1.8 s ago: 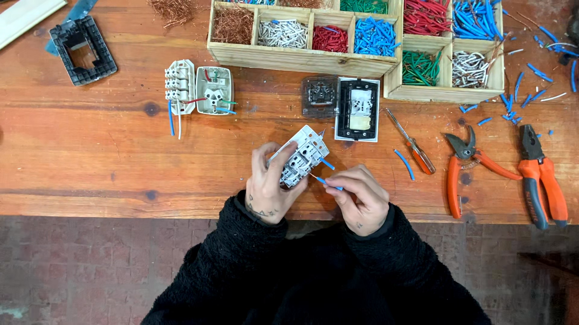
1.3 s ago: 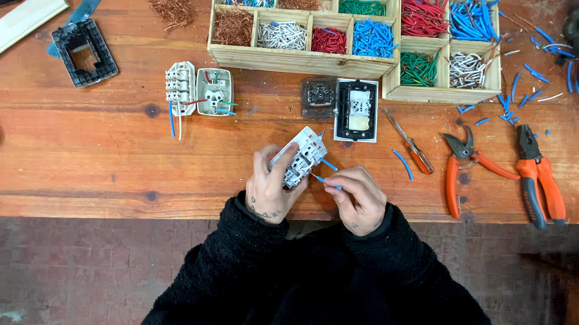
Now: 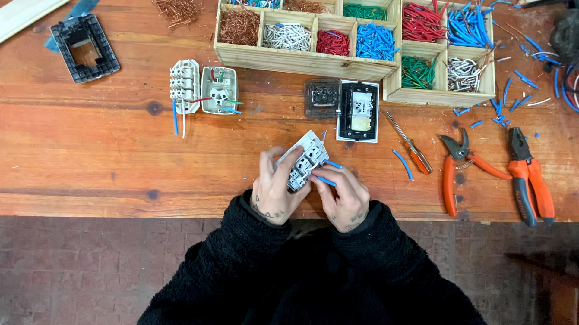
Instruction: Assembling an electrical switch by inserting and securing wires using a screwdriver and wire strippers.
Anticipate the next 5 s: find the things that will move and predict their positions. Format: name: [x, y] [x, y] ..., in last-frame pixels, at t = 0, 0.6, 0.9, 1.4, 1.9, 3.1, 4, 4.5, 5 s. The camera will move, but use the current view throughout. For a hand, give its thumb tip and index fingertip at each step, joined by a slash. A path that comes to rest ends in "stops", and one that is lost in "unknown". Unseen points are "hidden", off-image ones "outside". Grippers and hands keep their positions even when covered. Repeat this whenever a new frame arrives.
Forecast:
white electrical switch module: [303, 160] [301, 160] [301, 161] [301, 155] [296, 154] [294, 154] [290, 150] stops
short blue wire with stripped end: [326, 181] [320, 180] [320, 175] [297, 150] [293, 148] [293, 148] [289, 145] stops
orange-handled screwdriver: [410, 145] [410, 145] [410, 145] [410, 145] [411, 142] [326, 184] [339, 190] [336, 187] [335, 183]
left hand: [306, 178]/[301, 148] [305, 178]/[298, 148] [308, 180]/[297, 148] [308, 175]/[289, 141] [305, 171]/[283, 139] [305, 168]/[282, 139] [303, 166]/[278, 137] stops
right hand: [313, 175]/[313, 172] [308, 174]/[307, 171] [308, 171]/[308, 167] [338, 186]/[345, 171] [413, 154]/[421, 143] [336, 197]/[325, 182] [349, 204]/[343, 192] [348, 198]/[339, 187] [349, 201]/[343, 190]

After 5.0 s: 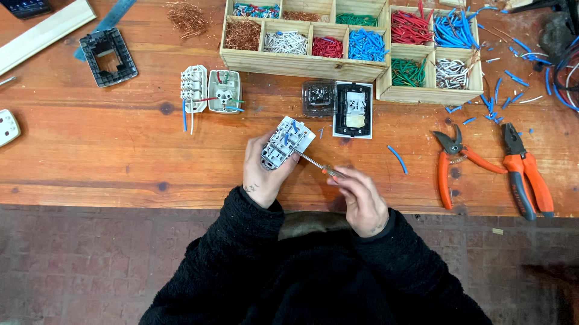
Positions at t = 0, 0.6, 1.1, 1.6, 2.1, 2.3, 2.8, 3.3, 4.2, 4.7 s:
right hand: [341, 187]/[336, 177] [334, 187]/[346, 173] [325, 186]/[333, 174] [333, 178]/[339, 175] [331, 180]/[339, 166] [329, 180]/[331, 171] [330, 177]/[331, 167] [327, 177]/[325, 166] [347, 183]/[347, 169] [333, 185]/[334, 172]

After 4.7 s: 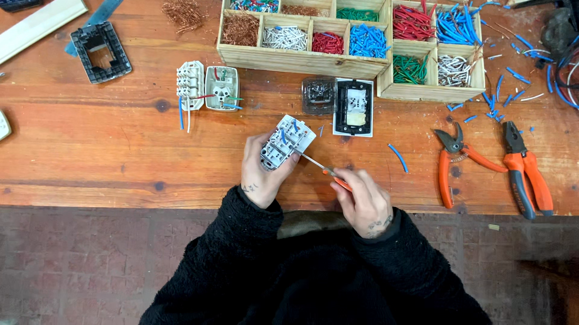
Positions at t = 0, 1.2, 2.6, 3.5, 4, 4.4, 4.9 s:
short blue wire with stripped end: [283, 136] [289, 142] [289, 145] [290, 143] [293, 146] [288, 140] [289, 140]
right hand: [333, 184]/[334, 171] [341, 185]/[336, 182] [342, 182]/[326, 187] [339, 187]/[335, 176] [352, 171]/[362, 212] [341, 192]/[340, 176] [335, 185]/[331, 175]

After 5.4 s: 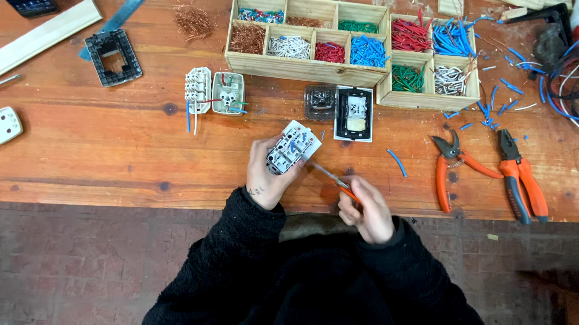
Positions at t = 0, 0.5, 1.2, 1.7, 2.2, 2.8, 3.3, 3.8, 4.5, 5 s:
white electrical switch module: [293, 147] [294, 147] [293, 146] [292, 146] [295, 147] [295, 146] [306, 149] stops
short blue wire with stripped end: [292, 145] [292, 143] [293, 145] [289, 141] [295, 145] [296, 147] [309, 150] [314, 148] stops
orange-handled screwdriver: [340, 183] [332, 179] [333, 186] [334, 185] [328, 186] [330, 187] [420, 152] [419, 143] stops
blue insulated wire piece: [398, 162] [398, 162] [398, 162] [398, 162] [398, 162] [398, 162] [398, 162] [401, 158] [371, 195] [359, 179]
left hand: [303, 163]/[279, 140] [304, 162]/[281, 139] [303, 161]/[282, 135] [303, 160]/[279, 136] [304, 160]/[284, 134] [304, 162]/[284, 133] [307, 170]/[293, 135] [315, 177]/[286, 134] [379, 199]/[373, 188] [361, 184]/[363, 177]
right hand: [354, 182]/[335, 179] [343, 193]/[332, 183] [348, 176]/[359, 212] [338, 197]/[340, 183] [326, 197]/[332, 182] [346, 188]/[322, 197] [422, 165]/[431, 156] [399, 167]/[405, 159] [374, 210]/[383, 186] [453, 170]/[472, 151]

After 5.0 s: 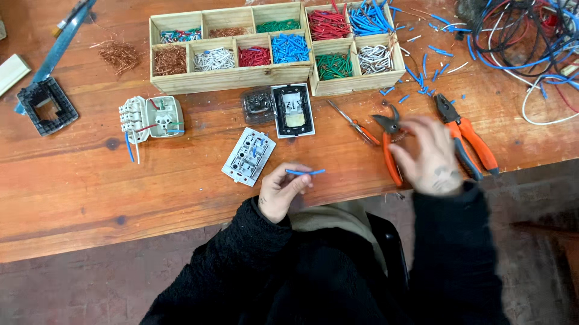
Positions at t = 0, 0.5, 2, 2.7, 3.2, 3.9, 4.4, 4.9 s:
blue insulated wire piece: [305, 172] [311, 170] [324, 182] [323, 185] [329, 197] [320, 211] [359, 151] [337, 124]
orange and grey pliers: [460, 129] [460, 129] [343, 203] [339, 206] [339, 219] [335, 238] [358, 180] [347, 158]
left hand: [308, 177]/[309, 170] [307, 174]/[309, 168] [320, 185]/[318, 182] [317, 187]/[315, 185] [325, 201]/[322, 199] [328, 218]/[323, 209] [377, 245]/[344, 153] [357, 184]/[330, 137]
right hand: [390, 145]/[401, 123] [404, 156]/[417, 133] [349, 230]/[350, 219] [347, 233]/[349, 228] [332, 238]/[324, 230] [322, 247]/[321, 252] [331, 186]/[333, 172] [329, 157]/[333, 148]

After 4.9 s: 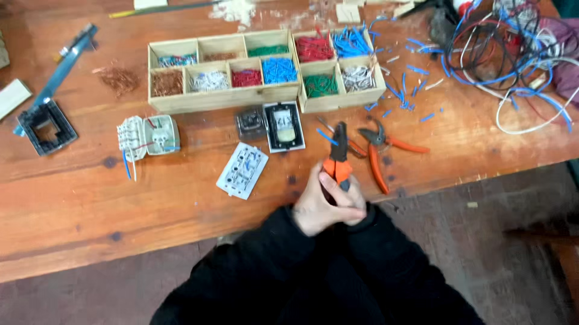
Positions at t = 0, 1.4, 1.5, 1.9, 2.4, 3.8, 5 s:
blue insulated wire piece: [327, 137] [294, 169] [297, 172] [306, 176] [308, 173] [308, 177] [307, 187]
orange and grey pliers: [337, 169] [465, 128] stops
orange-handled cutting shears: [380, 143] [380, 143] [380, 143] [380, 143] [398, 146] [321, 196] [326, 200]
left hand: [347, 192]/[320, 149] [302, 175]/[306, 168] [305, 178]/[308, 175] [315, 179]/[316, 170] [302, 176]/[301, 172] [300, 183]/[301, 182] [297, 189]/[308, 193]
right hand: [320, 168]/[324, 160] [458, 145]/[477, 122] [455, 146]/[476, 123] [377, 174]/[394, 144] [403, 170]/[416, 139] [322, 213]/[321, 180] [324, 219]/[316, 202]

